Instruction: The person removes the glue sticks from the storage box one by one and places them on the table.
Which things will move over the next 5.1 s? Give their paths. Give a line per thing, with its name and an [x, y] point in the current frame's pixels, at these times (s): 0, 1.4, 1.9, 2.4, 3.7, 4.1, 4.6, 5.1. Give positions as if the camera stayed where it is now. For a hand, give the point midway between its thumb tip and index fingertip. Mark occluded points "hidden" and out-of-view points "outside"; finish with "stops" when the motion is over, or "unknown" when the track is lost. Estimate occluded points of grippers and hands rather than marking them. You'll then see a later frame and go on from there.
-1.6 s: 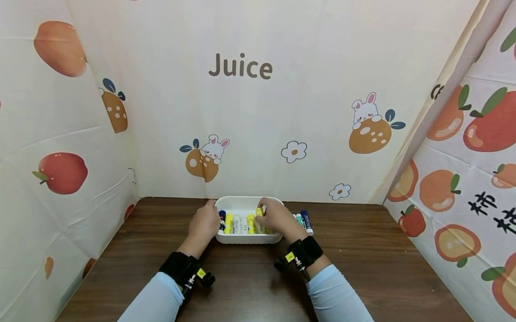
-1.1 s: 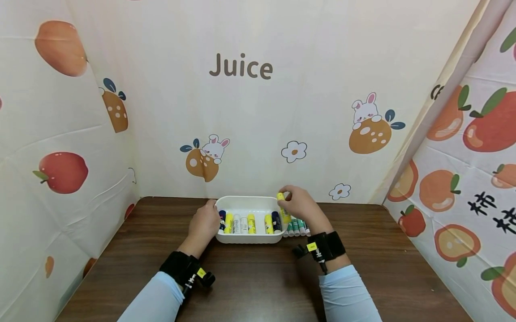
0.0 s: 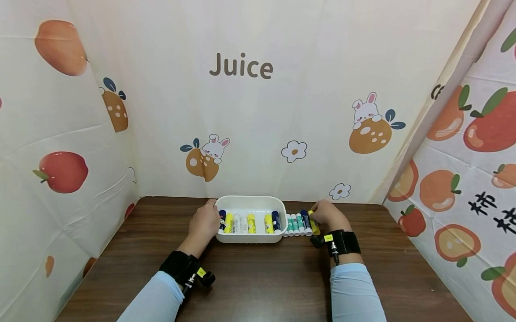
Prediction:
yellow glue stick: [268, 224] [268, 224] [268, 224] hidden [264, 220] [266, 217] [279, 209] [308, 203]
right hand: [312, 216] [276, 207] [264, 216] [265, 221] [262, 219] [263, 216] [274, 201] [303, 194]

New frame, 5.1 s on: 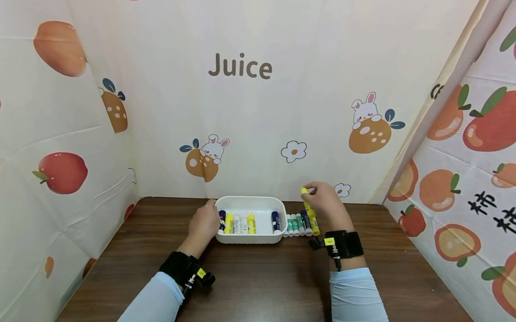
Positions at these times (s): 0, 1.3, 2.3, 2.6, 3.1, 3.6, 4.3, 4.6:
yellow glue stick: [308, 203] [320, 222] stops
dark blue glue stick: [276, 222] [276, 222] [276, 222] hidden hidden hidden [261, 223] [257, 221]
right hand: [303, 194] [319, 214] [275, 206] [268, 215] [270, 221] [269, 222] [256, 218] [251, 217]

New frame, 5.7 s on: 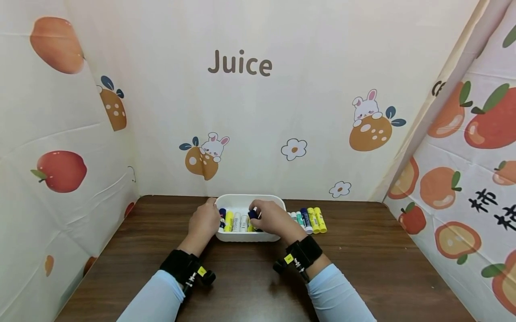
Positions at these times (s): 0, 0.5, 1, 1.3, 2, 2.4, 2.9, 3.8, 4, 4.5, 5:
dark blue glue stick: [255, 219] [273, 204] [319, 201] [329, 212] [327, 219] stops
left hand: [214, 204] [214, 204] [214, 204] [214, 204] [214, 204] [214, 204] [215, 205] [255, 214] [255, 222] [256, 225] [258, 221]
right hand: [249, 218] [267, 197] [317, 192] [328, 203] [326, 212] [326, 212] [316, 198] [284, 211] stops

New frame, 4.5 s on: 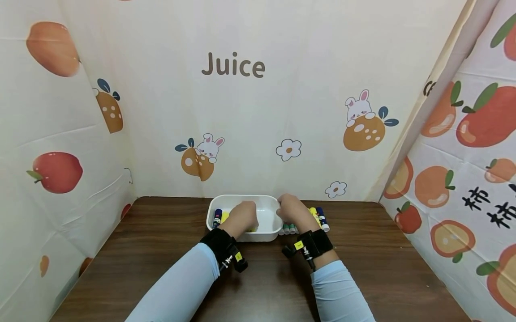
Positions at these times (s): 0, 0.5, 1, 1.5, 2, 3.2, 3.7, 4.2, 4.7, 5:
yellow glue stick: [249, 226] [251, 229] [232, 207] [207, 203] [200, 218] [206, 228] stops
left hand: [252, 225] [254, 221] [233, 200] [206, 195] [199, 210] [202, 210] [227, 200] [244, 219] [243, 223] [245, 225]

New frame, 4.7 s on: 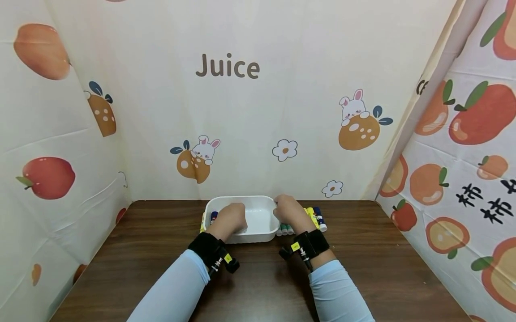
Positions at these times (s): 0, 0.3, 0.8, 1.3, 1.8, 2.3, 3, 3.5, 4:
white glue stick: [240, 222] [241, 219] [244, 214] [222, 205] [194, 207] [194, 222] [196, 227] stops
left hand: [240, 225] [242, 226] [244, 216] [223, 201] [194, 199] [193, 217] [197, 219] [197, 218] [203, 203]

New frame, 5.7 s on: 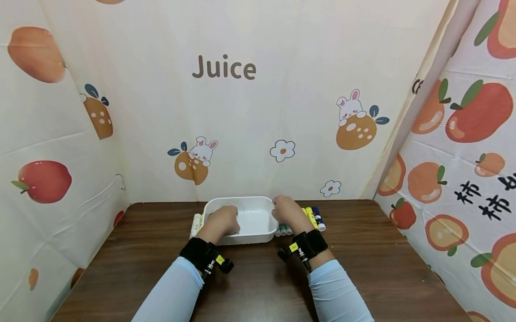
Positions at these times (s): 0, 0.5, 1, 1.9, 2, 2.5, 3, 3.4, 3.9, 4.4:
white glue stick: hidden [230, 210] [203, 207] [186, 225] stops
left hand: [233, 226] [230, 211] [205, 200] [185, 219] [185, 220] [188, 221] [188, 218] [199, 206] [223, 209] [223, 223]

